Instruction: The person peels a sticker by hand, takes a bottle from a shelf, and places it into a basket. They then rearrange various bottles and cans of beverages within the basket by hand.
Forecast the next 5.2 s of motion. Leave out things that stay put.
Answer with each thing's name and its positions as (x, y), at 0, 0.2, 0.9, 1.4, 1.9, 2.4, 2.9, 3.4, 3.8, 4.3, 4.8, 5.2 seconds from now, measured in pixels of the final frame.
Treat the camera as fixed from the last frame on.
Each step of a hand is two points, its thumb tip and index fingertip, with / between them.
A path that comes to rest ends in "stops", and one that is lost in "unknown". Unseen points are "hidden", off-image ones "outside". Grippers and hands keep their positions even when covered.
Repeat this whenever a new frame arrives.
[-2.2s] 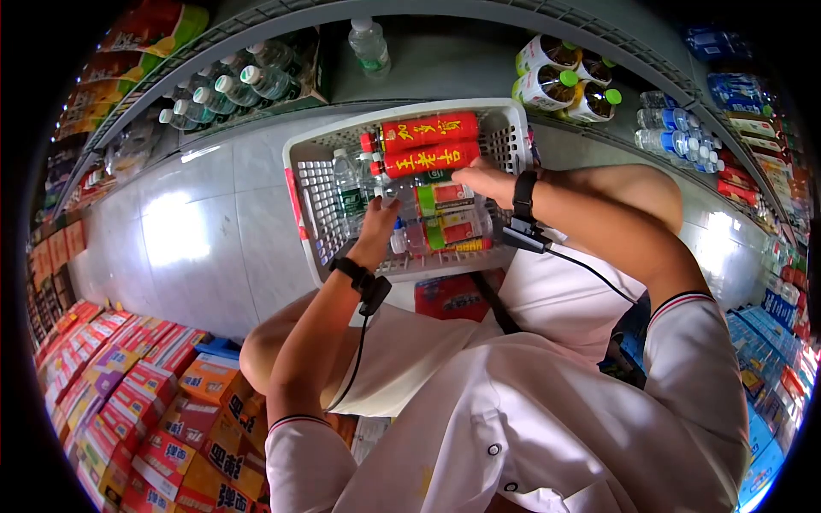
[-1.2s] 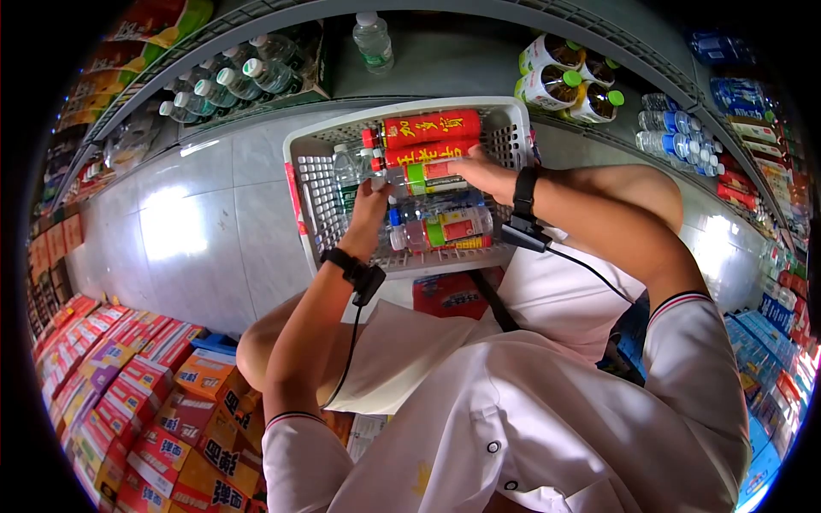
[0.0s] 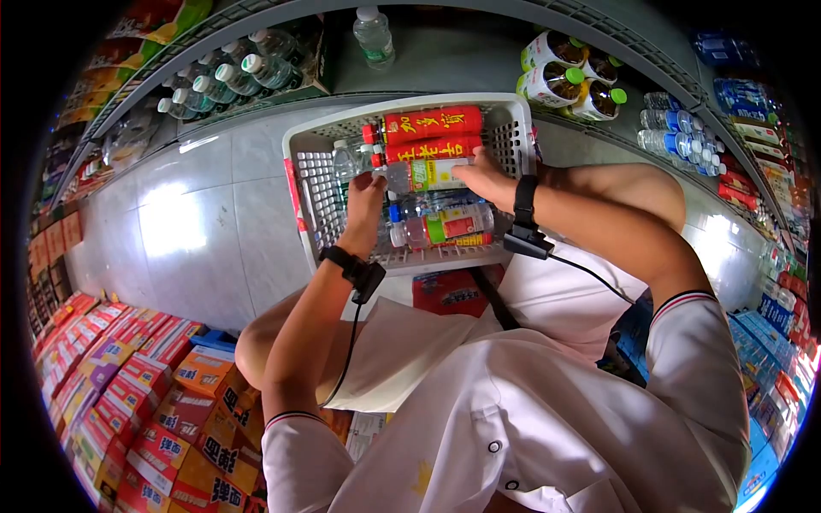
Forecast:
clear drink bottle with green, white and yellow label: (443, 226) (443, 226) (443, 226) (443, 226) (443, 226) (443, 226) (443, 226) (443, 226) (443, 226) (441, 225) (434, 206) (435, 206)
left hand: (380, 178)/(378, 181) (384, 182)/(376, 183) (393, 183)/(388, 184) (395, 188)/(389, 183) (398, 186)/(390, 183) (400, 186)/(393, 182) (399, 188)/(386, 183) (400, 185)/(383, 180) (394, 198)/(388, 199) (401, 219)/(413, 226) (398, 209)/(399, 219) (401, 208)/(400, 209)
right hand: (457, 168)/(462, 159) (458, 168)/(459, 158) (457, 175)/(460, 164) (455, 165)/(469, 147) (454, 171)/(453, 167) (456, 167)/(457, 158) (459, 176)/(469, 163) (453, 182)/(462, 179) (461, 196)/(468, 203) (459, 211)/(464, 213) (462, 204)/(470, 205) (463, 211)/(467, 215)

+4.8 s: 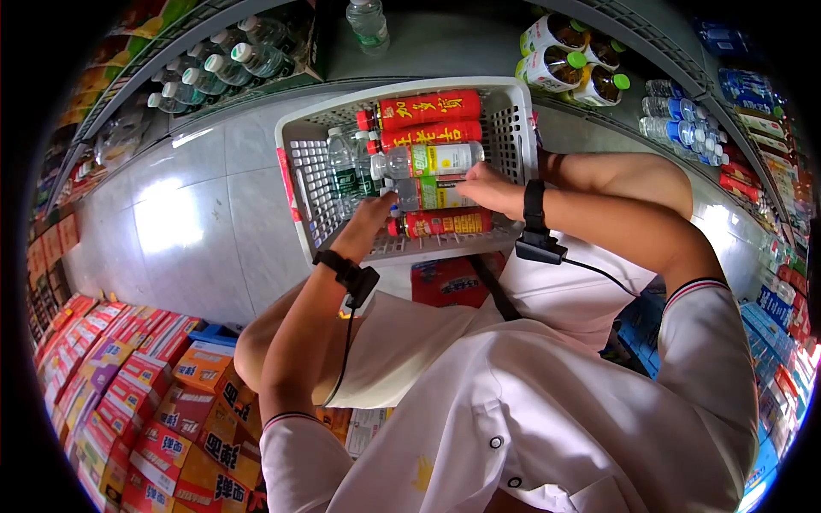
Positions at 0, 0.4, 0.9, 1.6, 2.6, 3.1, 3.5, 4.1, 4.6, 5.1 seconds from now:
left hand: (395, 196)/(396, 206) (397, 195)/(396, 196) (398, 202)/(396, 211) (397, 198)/(391, 203) (400, 200)/(394, 198) (401, 200)/(395, 195) (405, 201)/(391, 197) (405, 200)/(399, 197) (402, 198)/(391, 201) (393, 179)/(368, 163)
right hand: (461, 190)/(469, 191) (462, 197)/(466, 202) (463, 196)/(474, 199) (460, 200)/(466, 202) (457, 184)/(458, 187) (459, 183)/(462, 189) (458, 183)/(467, 188) (459, 185)/(469, 185) (454, 181)/(458, 179) (465, 158)/(473, 156)

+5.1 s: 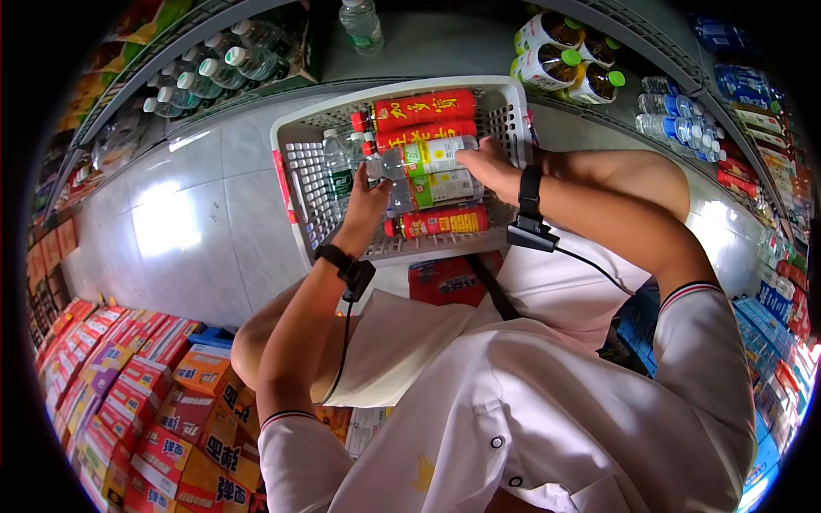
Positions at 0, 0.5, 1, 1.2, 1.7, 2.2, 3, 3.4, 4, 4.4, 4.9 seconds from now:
left hand: (388, 180)/(363, 164) (388, 174)/(369, 162) (387, 171)/(370, 164) (387, 172)/(370, 165) (384, 170)/(371, 167) (397, 190)/(393, 201) (396, 184)/(374, 176) (393, 178)/(367, 162) (393, 174)/(375, 167) (396, 173)/(375, 166) (392, 171)/(368, 164)
right hand: (460, 157)/(468, 156) (456, 154)/(462, 148) (454, 154)/(472, 141) (455, 155)/(471, 141) (455, 159)/(458, 152) (460, 186)/(463, 192) (464, 173)/(468, 176) (465, 171)/(470, 162) (461, 157)/(475, 142) (461, 160)/(479, 148) (458, 155)/(465, 149)

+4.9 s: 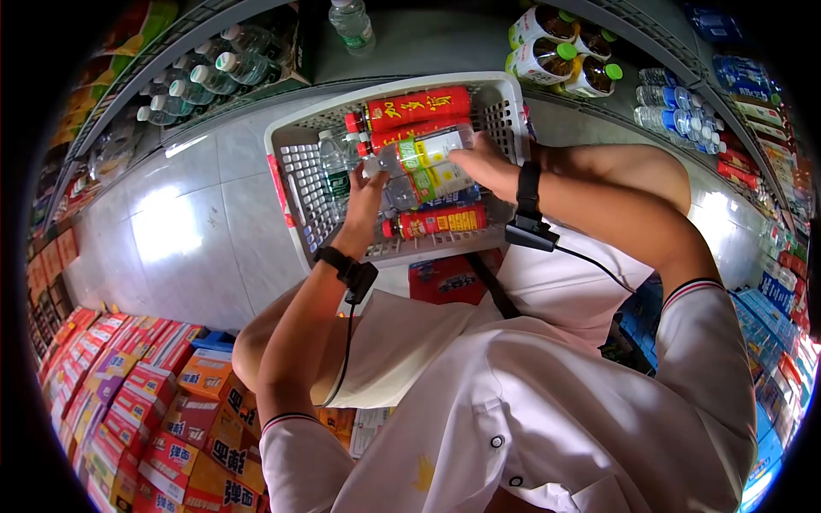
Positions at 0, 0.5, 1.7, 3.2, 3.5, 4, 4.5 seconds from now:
left hand: (387, 172)/(364, 166) (381, 170)/(361, 161) (380, 179)/(385, 190) (374, 167)/(363, 151) stops
right hand: (454, 153)/(461, 147) (454, 155)/(460, 141) (458, 166)/(466, 173) (456, 151)/(465, 141) (457, 149)/(464, 143) (458, 145)/(463, 137) (460, 141)/(463, 136)

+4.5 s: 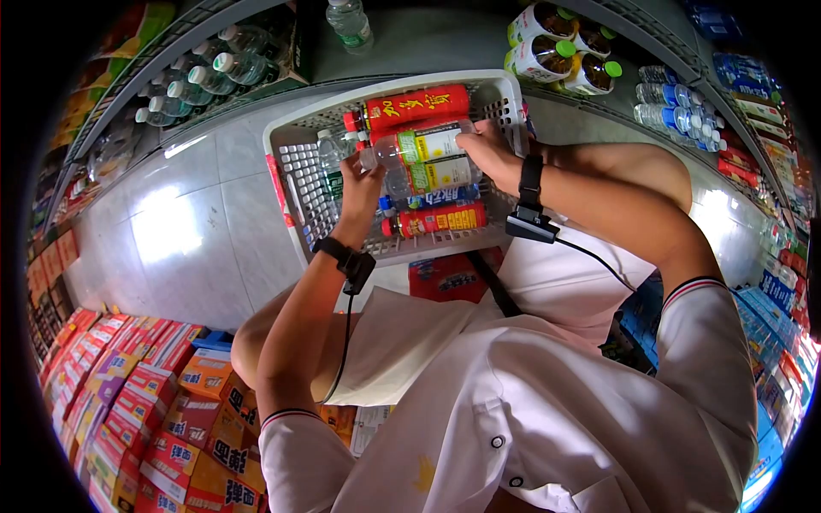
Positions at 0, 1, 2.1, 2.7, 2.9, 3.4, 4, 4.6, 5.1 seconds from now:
left hand: (382, 164)/(362, 153) (386, 175)/(377, 173) (394, 187)/(384, 185) (387, 168)/(379, 170) (386, 168)/(377, 163) (383, 166)/(369, 154) (382, 167)/(366, 154) (387, 166)/(365, 162) (393, 179)/(378, 175)
right hand: (459, 140)/(462, 135) (455, 162)/(453, 165) (452, 167)/(453, 171) (451, 151)/(459, 144) (453, 147)/(461, 141) (457, 145)/(466, 136) (459, 146)/(465, 134) (454, 155)/(457, 159) (456, 165)/(459, 167)

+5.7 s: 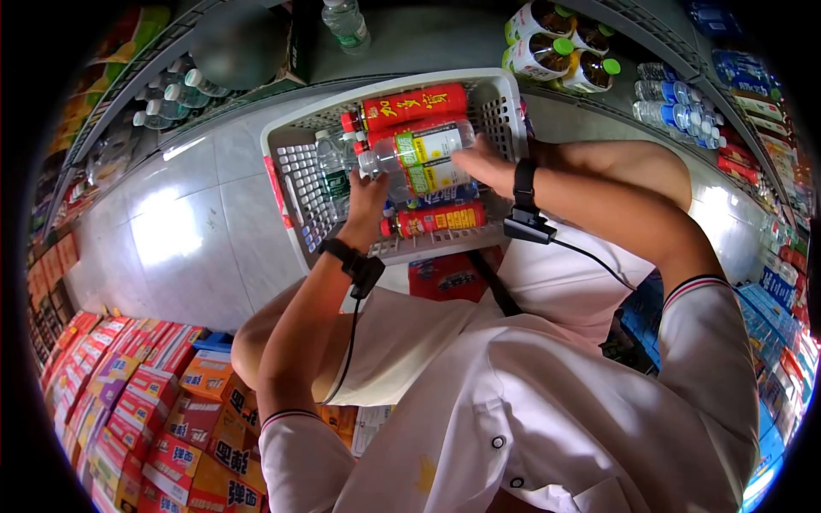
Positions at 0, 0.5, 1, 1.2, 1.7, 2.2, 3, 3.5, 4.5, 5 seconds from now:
left hand: (383, 173)/(367, 168) (380, 167)/(368, 158) (381, 167)/(363, 160) (380, 172)/(373, 171) (377, 179)/(383, 191) (378, 179)/(384, 184) (380, 181)/(385, 186) (378, 167)/(371, 161) stops
right hand: (454, 154)/(459, 149) (456, 146)/(464, 139) (453, 153)/(458, 149) (452, 167)/(453, 166) (452, 172)/(457, 162) (453, 172)/(458, 162) (451, 167)/(453, 169) (454, 149)/(460, 143) (454, 143)/(462, 135) (452, 150)/(457, 149)

